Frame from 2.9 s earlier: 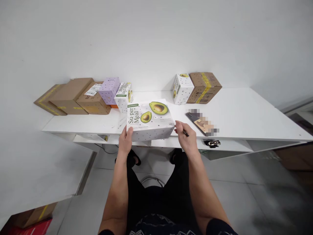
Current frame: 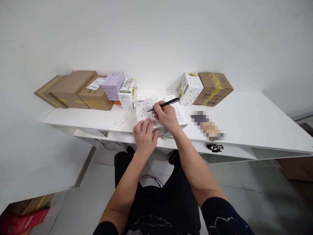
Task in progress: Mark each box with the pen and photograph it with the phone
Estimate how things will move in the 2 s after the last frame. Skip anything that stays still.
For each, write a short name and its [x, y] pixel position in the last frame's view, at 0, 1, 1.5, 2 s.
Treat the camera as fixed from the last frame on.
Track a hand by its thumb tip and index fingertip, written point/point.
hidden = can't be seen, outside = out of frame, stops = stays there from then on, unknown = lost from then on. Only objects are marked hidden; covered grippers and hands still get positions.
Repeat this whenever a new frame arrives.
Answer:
black pen: [163, 104] [178, 102] hidden hidden
right hand: [155, 105]/[154, 110] [171, 98]/[167, 106] [182, 125]/[181, 124] [196, 126]/[206, 119]

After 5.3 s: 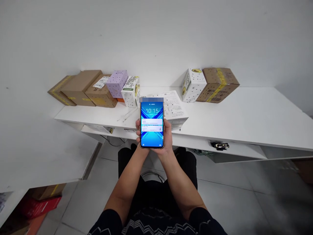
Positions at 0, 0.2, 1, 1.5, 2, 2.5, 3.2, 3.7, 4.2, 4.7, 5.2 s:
large white avocado-print box: [169, 110] [169, 110] [169, 110] [169, 110] [169, 110] [169, 110] [169, 110] [158, 106] [163, 91] [175, 81] [175, 82]
black pen: hidden hidden hidden [179, 117] [179, 117] [179, 117] [179, 117] [179, 117] [186, 112] [198, 115] [197, 116]
smartphone: [152, 123] [167, 117] [198, 115] [217, 120] [224, 119] [222, 116] [210, 119] [217, 121] stops
right hand: [163, 117]/[142, 116] [177, 113]/[157, 110] [207, 114]/[186, 107] [227, 119]/[205, 111] [235, 119]/[214, 112] [231, 113]/[212, 112] [206, 121]/[211, 113] [185, 118]/[188, 118] [186, 118]/[186, 120] [198, 115]/[198, 119] [196, 115]/[199, 119]

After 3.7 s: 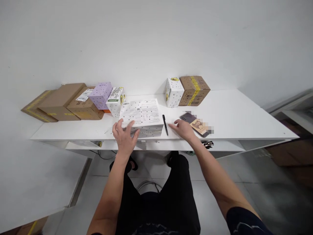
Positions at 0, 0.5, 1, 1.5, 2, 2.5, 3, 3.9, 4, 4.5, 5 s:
large white avocado-print box: [142, 117] [146, 102] [157, 92] stops
black pen: [165, 125] [171, 119] [182, 121] [181, 122] [184, 121] [185, 120] stops
small white avocado-print box: [115, 101] [115, 101] [115, 101] [118, 101] [130, 123] [141, 130] [139, 127] [149, 129] [148, 129] [148, 130] [147, 127]
left hand: [138, 130]/[133, 122] [142, 109]/[139, 103] [151, 98]/[151, 91] [120, 108]/[110, 101] [122, 129]/[116, 127] [128, 139]/[128, 139] [134, 137]/[125, 130] [139, 143]/[135, 129] [138, 145]/[137, 135] [133, 144]/[131, 137] [139, 141]/[126, 131]
right hand: [171, 124]/[174, 124] [172, 124]/[173, 126] [181, 120]/[183, 124] [180, 121]/[183, 124] [181, 121]/[184, 124] [183, 120]/[186, 124] stops

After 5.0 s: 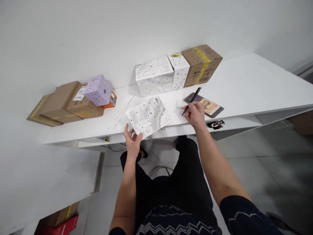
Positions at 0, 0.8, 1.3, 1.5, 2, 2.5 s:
black pen: [191, 102] [195, 103] [167, 85] [161, 88] [156, 92] [155, 93]
left hand: [141, 133]/[127, 125] [142, 129]/[133, 116] stops
right hand: [188, 103]/[192, 106] [189, 100]/[191, 104] [153, 88]/[153, 92] [147, 92]/[151, 96] [143, 99]/[148, 104] [143, 100]/[147, 105]

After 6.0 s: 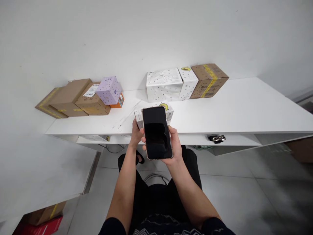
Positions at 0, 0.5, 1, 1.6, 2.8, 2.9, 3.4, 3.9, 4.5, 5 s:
black pen: hidden hidden hidden hidden [165, 113] [165, 113] [165, 113] [165, 113] [164, 113] [184, 111]
smartphone: [157, 133] [156, 132] [161, 130] [204, 119] stops
small white avocado-print box: hidden hidden [150, 115] [153, 116] [141, 86] stops
purple dotted box: [109, 90] [109, 90] [109, 90] [109, 90] [109, 90] [109, 90] [110, 91] [139, 122] [139, 121] [147, 120]
right hand: [166, 125]/[149, 124] [163, 125]/[145, 124] [170, 124]/[153, 122] [198, 120]/[203, 115] [176, 115]/[174, 116] [176, 115]/[174, 116] [176, 115]/[174, 116] [176, 116]/[175, 117] [162, 115]/[165, 115] [179, 109]/[181, 113]

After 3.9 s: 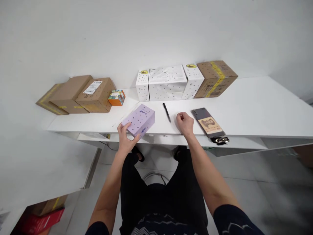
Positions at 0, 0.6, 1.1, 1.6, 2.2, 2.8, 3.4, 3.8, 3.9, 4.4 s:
black pen: [167, 112] [166, 112] [187, 111] [182, 113] [182, 114] [179, 116] [183, 115] [180, 100] [173, 99] [169, 100]
purple dotted box: [139, 121] [139, 120] [148, 120] [149, 120] [149, 120] [151, 114] [152, 116] stops
left hand: [137, 134]/[129, 123] [139, 133]/[121, 120] [140, 133]/[134, 120] [138, 137]/[134, 124] [135, 126]/[136, 123] [143, 128]/[137, 119] [144, 131]/[138, 120] stops
right hand: [179, 116]/[177, 116] [164, 114]/[167, 114] [182, 109]/[184, 113] [177, 112]/[174, 111] [176, 110]/[174, 111] [173, 110]/[169, 110] [179, 110]/[177, 111] [169, 96]/[169, 100] [162, 97]/[163, 101] [161, 100]/[161, 105]

